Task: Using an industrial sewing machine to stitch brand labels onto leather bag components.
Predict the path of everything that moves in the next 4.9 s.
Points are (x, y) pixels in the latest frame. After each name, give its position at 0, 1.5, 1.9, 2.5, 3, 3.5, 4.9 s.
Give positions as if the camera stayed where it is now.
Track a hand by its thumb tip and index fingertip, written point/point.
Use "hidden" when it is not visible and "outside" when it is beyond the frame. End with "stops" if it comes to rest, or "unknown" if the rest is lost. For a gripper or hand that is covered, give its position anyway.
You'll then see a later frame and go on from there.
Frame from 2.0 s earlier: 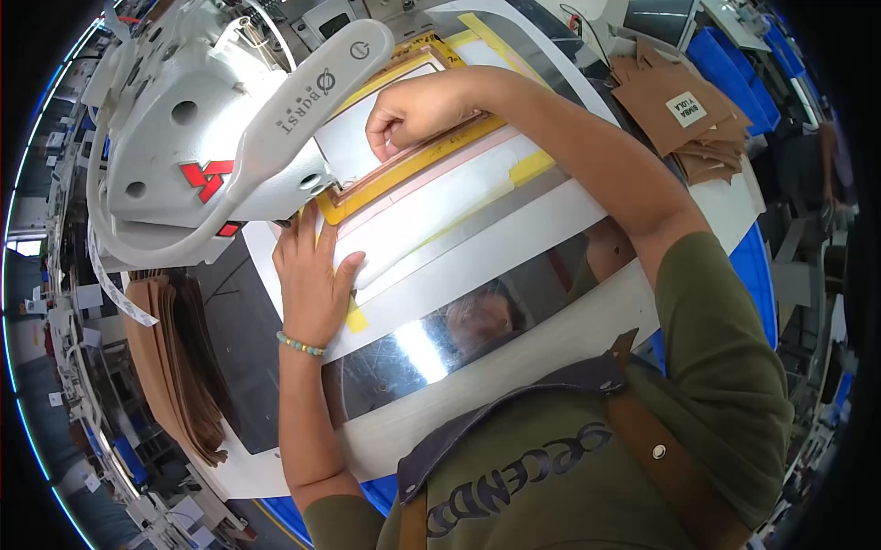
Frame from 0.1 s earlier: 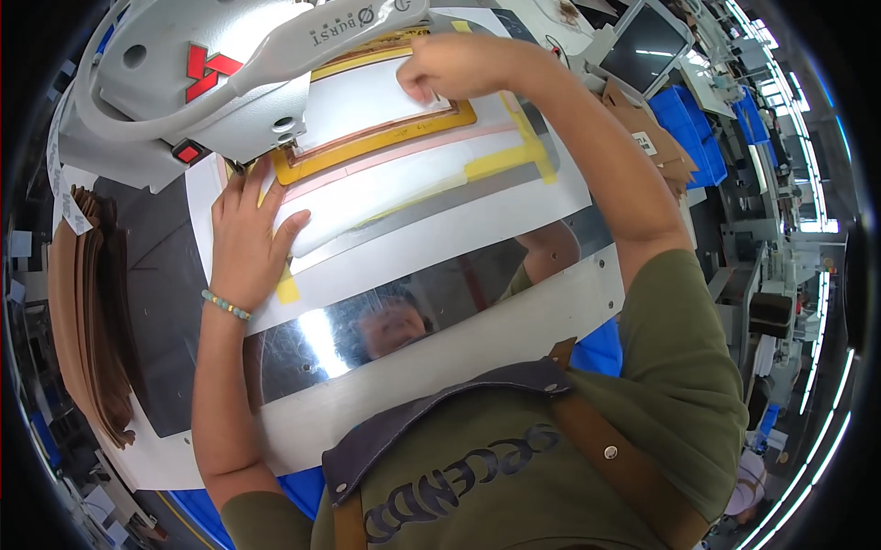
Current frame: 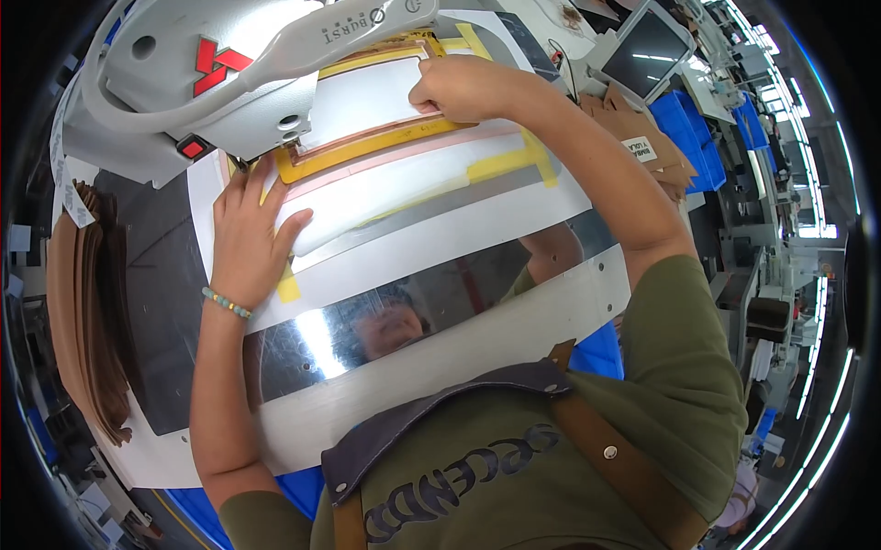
large brown bag panel: hidden (72, 328) (167, 258) (179, 253) (340, 120) (380, 106) (360, 107)
left hand: (303, 212)/(284, 173) (42, 281)/(44, 275) (226, 277)/(226, 249) (163, 380)/(154, 363) (233, 230)/(246, 196) (261, 234)/(260, 189) (258, 232)/(253, 196)
right hand: (447, 104)/(447, 112) (431, 80)/(416, 81) (334, 209)/(313, 205) (295, 224)/(289, 225) (492, 142)/(490, 143) (495, 159)/(500, 122) unknown

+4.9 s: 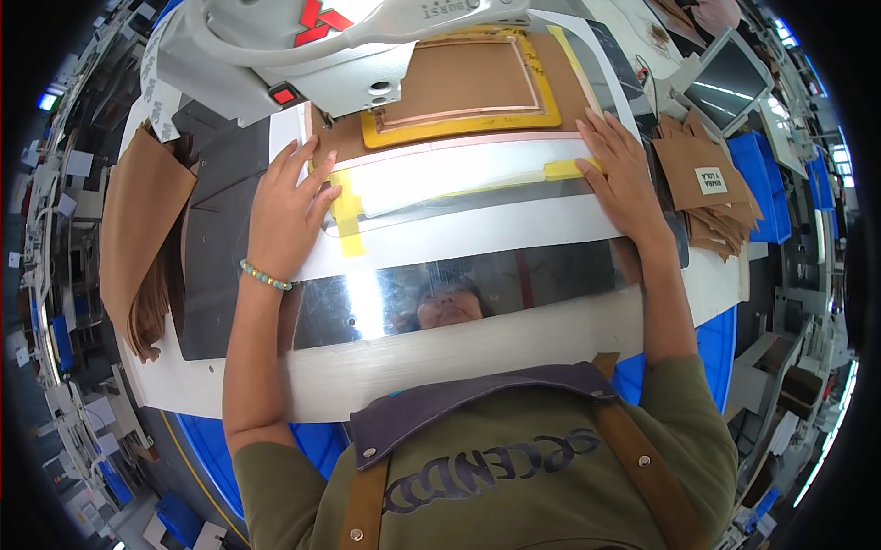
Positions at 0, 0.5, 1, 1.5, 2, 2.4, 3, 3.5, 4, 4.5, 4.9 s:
large brown bag panel: (447, 89) (508, 96) stops
small brown pocket piece with brand label: (701, 173) (699, 176) (676, 122) (444, 82) (444, 85) (446, 83) (455, 80) (454, 77) (458, 74) (446, 95) (453, 121)
left hand: (333, 189)/(333, 155) (311, 185)/(321, 148) (315, 177)/(318, 141) (343, 126)/(344, 114) (361, 123)/(379, 99) (343, 108)/(358, 92) (361, 95)/(373, 77) (354, 95)/(375, 73) (339, 102)/(379, 74) (322, 118)/(335, 97) (307, 152)/(323, 131)

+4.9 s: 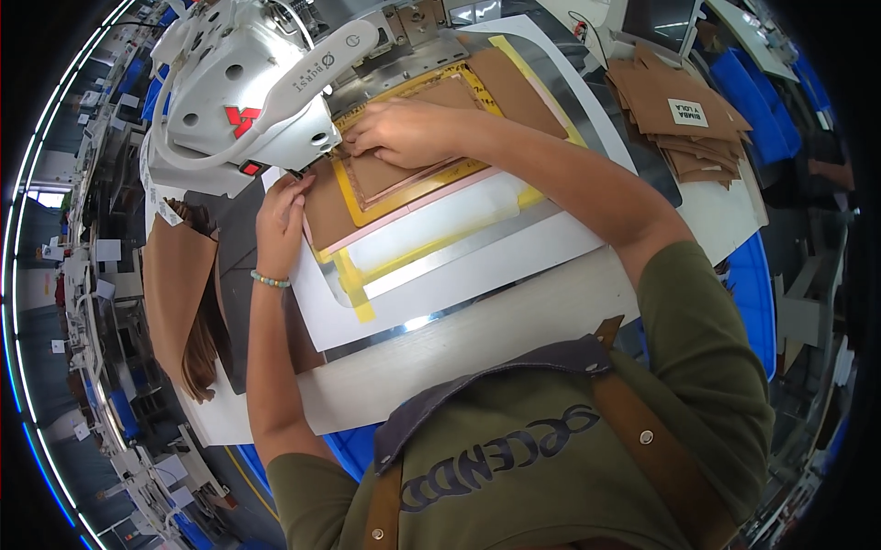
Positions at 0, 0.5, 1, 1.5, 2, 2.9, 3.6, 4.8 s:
small brown pocket piece with brand label: (410, 137) (422, 155) (420, 164) (421, 165) (420, 164) (424, 159) (420, 162) (357, 193)
left hand: (298, 199)/(307, 178) (317, 222)/(328, 200) (385, 216)/(365, 179) (388, 224)/(368, 181) (380, 199)/(361, 161) (375, 201)/(360, 167) (375, 200)/(359, 171) (383, 199)/(377, 171)
right hand: (380, 152)/(357, 154) (389, 175)/(366, 172) (393, 158)/(361, 151) (385, 162)/(357, 155) (394, 154)/(365, 148) (490, 130)/(467, 115) (488, 131)/(463, 116) (423, 158)/(397, 148)

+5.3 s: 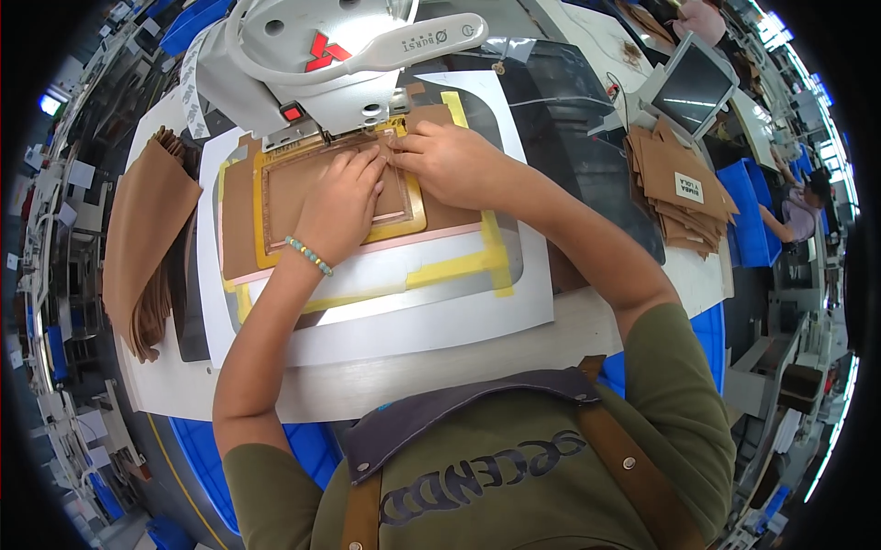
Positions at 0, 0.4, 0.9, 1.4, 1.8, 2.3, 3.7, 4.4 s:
large brown bag panel: (344, 190) (344, 190) (344, 190) (344, 190) (344, 190) (344, 190) (344, 190) (451, 107)
small brown pocket piece with brand label: (337, 190) (324, 185) (320, 190) (320, 184) (315, 176) (312, 149) (336, 131) (437, 106)
left hand: (377, 186)/(382, 161) (328, 203)/(338, 173) (358, 248)/(373, 206) (362, 244)/(376, 197) (361, 229)/(374, 188) (362, 185)/(367, 157) (251, 176)/(255, 149) (333, 147)/(328, 148)
right hand: (417, 171)/(396, 157) (462, 179)/(436, 167) (416, 210)/(387, 197) (411, 227)/(383, 214) (425, 219)/(394, 206) (457, 175)/(439, 166) (413, 214)/(388, 203) (413, 226)/(400, 211)

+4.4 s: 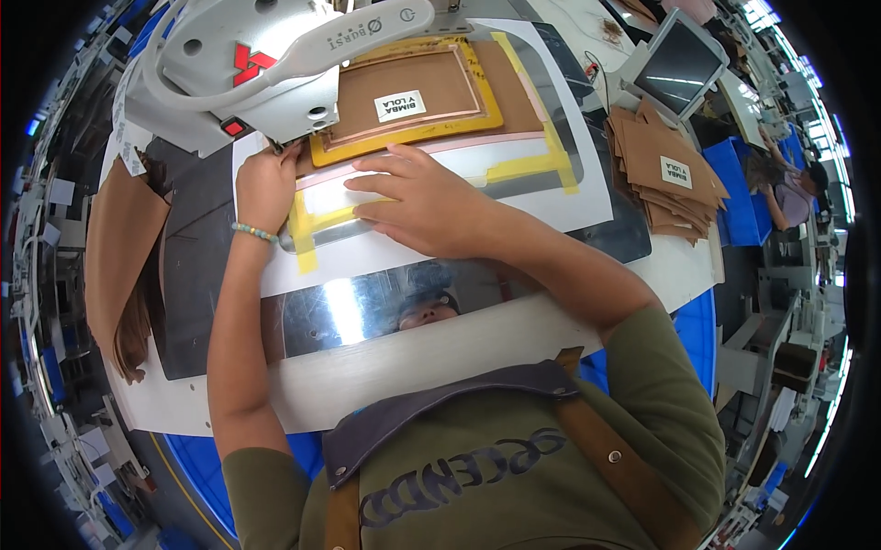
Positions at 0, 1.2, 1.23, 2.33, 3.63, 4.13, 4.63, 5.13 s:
large brown bag panel: (410, 99) (190, 309) (189, 310) (269, 446) hidden hidden hidden hidden
small brown pocket piece with brand label: (398, 99) (195, 309) (194, 312) (277, 452) hidden hidden hidden hidden
thin white strip: hidden hidden hidden hidden (390, 188) (379, 192) stops
left hand: (295, 149)/(291, 150) (174, 374)/(151, 352) (176, 375)/(153, 353) (288, 487)/(271, 480) (349, 212)/(336, 190) (337, 196)/(331, 200) (331, 193)/(334, 187) (333, 198)/(332, 199)
right hand: (377, 230)/(364, 214) (401, 197)/(377, 185) (404, 196)/(380, 184) (400, 191)/(370, 177) (408, 185)/(393, 166) (368, 199)/(368, 184) (371, 189)/(375, 175) (368, 199)/(371, 183)

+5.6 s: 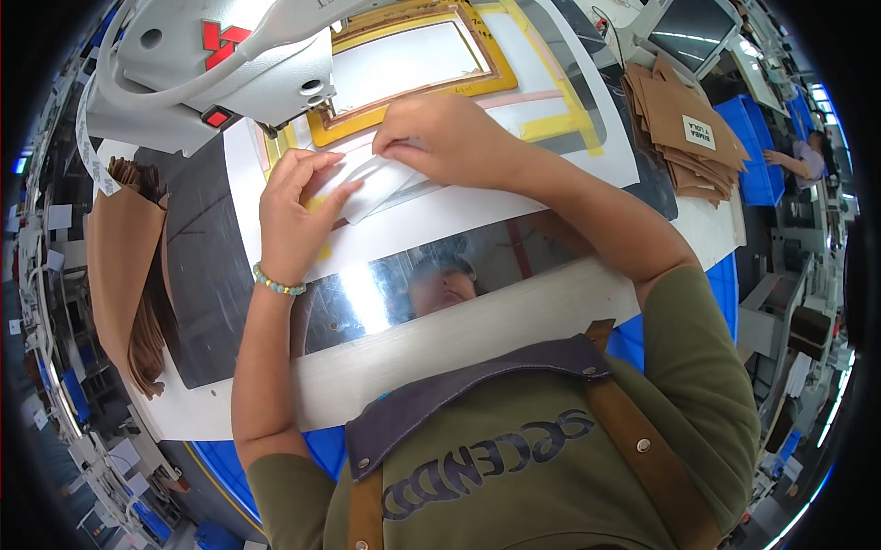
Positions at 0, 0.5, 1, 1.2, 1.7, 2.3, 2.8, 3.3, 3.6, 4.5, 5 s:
large brown bag panel: hidden hidden hidden hidden hidden hidden hidden hidden (111, 275) (163, 263) (198, 246)
thin white strip: (383, 183) (402, 122) (420, 74) (398, 98) (416, 93) (415, 93) (404, 96) (392, 99) (405, 78) (393, 85) (406, 94)
left hand: (356, 184)/(340, 165) (348, 191)/(347, 168) (343, 191)/(320, 152) (344, 186)/(319, 144) (340, 179)/(317, 140) (339, 176)/(320, 139) (343, 175)/(323, 141) (347, 170)/(323, 138) (307, 185)/(283, 142) (224, 249)/(221, 232) (217, 346)/(206, 325)
right hand: (388, 151)/(383, 145) outside (375, 96)/(369, 97) (367, 103)/(362, 102) (467, 69)/(466, 69) (478, 75)/(477, 75) (475, 67)/(471, 79) (367, 91)/(369, 103) (387, 87)/(376, 90) (418, 98)/(396, 96) (316, 205)/(302, 206)

